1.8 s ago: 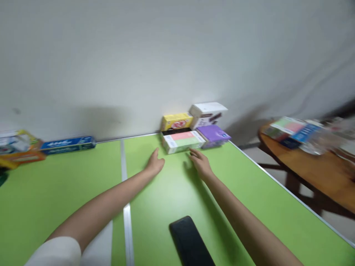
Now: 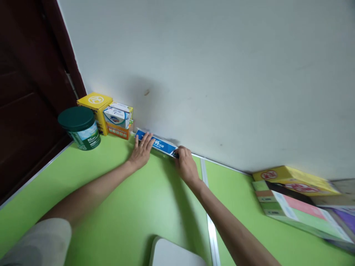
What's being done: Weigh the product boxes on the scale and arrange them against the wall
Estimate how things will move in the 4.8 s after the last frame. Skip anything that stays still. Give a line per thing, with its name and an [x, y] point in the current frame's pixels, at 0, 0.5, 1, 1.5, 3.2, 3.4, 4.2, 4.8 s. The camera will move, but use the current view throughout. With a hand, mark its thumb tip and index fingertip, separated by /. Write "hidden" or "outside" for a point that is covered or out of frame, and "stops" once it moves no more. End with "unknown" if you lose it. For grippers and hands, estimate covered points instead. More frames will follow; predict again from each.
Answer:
long blue toothpaste box: [158, 145] outside outside outside [282, 180] stops
white and blue soap box: [117, 117] [117, 117] [117, 117] [117, 117] [117, 117] [117, 117] [113, 114] [158, 238]
left hand: [146, 149]/[153, 140] outside/[142, 247] unknown
right hand: [178, 158]/[173, 154] outside outside outside unknown

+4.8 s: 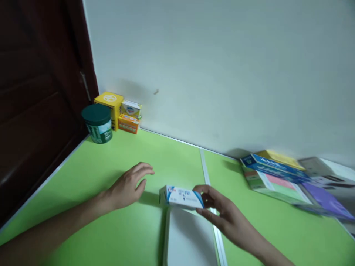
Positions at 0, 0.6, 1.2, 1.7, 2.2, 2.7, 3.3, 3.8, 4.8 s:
white and blue soap box: [182, 198] [193, 243] [293, 263] [315, 194] [304, 182] [298, 179] stops
white and yellow soap box: [131, 109] [131, 109] [131, 109] [131, 109] [131, 109] [131, 109] [131, 109] [131, 113] [192, 232]
left hand: [144, 181]/[156, 175] [173, 253]/[182, 224] outside/[290, 260] [325, 204]/[326, 194] [298, 195]/[316, 179] [246, 226]/[241, 223] [147, 156]/[149, 146] [146, 168]/[145, 159] [172, 251]/[176, 215]
right hand: [196, 205]/[193, 195] outside/[219, 232] outside outside/[348, 198] [327, 206]/[342, 193] [247, 228]/[236, 220] [153, 149]/[144, 138] [135, 118]/[135, 112] unknown

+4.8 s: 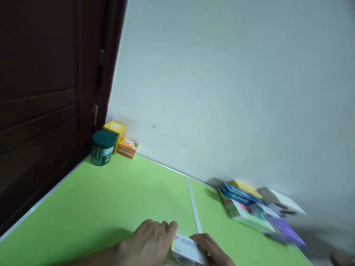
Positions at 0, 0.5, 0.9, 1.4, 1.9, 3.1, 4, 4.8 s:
white and yellow soap box: [187, 250] outside outside [291, 247] [277, 220] hidden hidden [268, 217]
dark green round tub: [103, 148] [103, 148] [103, 148] [103, 148] [103, 148] [103, 148] [112, 158] [200, 241]
left hand: outside/[173, 235] outside/[173, 254] outside/[183, 265] [293, 253]/[284, 243] [267, 220]/[267, 211] outside [103, 165]/[104, 146] [188, 263]/[178, 208]

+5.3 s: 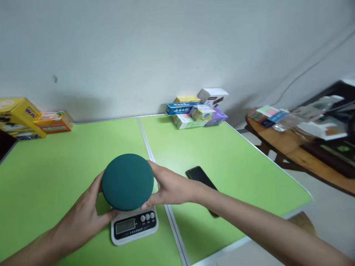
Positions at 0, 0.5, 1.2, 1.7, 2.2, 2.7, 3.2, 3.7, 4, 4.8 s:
long blue toothpaste box: [182, 108] [182, 108] [186, 106] [191, 99] [204, 83] [197, 89] stops
dark green round tub: [128, 185] [161, 171] [158, 110] [163, 107] [168, 104] [171, 104] [172, 105] [169, 108] stops
orange laundry soap pack: [54, 122] [54, 122] [54, 122] [54, 122] [54, 122] [54, 122] [54, 122] [54, 122] [54, 122] [62, 127]
right hand: [144, 212]/[131, 160] [161, 201]/[151, 151] [178, 112]/[175, 101] [180, 103]/[183, 91] [201, 76]/[208, 71] [195, 77]/[203, 75] [197, 89]/[199, 83] [145, 169]/[133, 162] [104, 175]/[95, 169] [66, 130]/[65, 117]

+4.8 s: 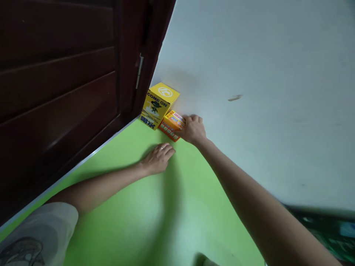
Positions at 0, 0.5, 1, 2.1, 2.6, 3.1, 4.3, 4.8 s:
orange laundry soap pack: [173, 126] [197, 155] hidden hidden hidden hidden hidden hidden
left hand: [166, 158]/[173, 153] [159, 156]/[163, 162] outside unknown
right hand: [174, 132]/[182, 118] [200, 160]/[208, 151] unknown

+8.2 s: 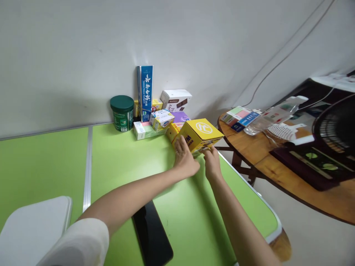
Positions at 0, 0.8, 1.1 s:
yellow cube-shaped box: [200, 137] [181, 146] [181, 146]
left hand: [195, 165]/[181, 138] [96, 225]/[117, 210] [118, 204]/[130, 170]

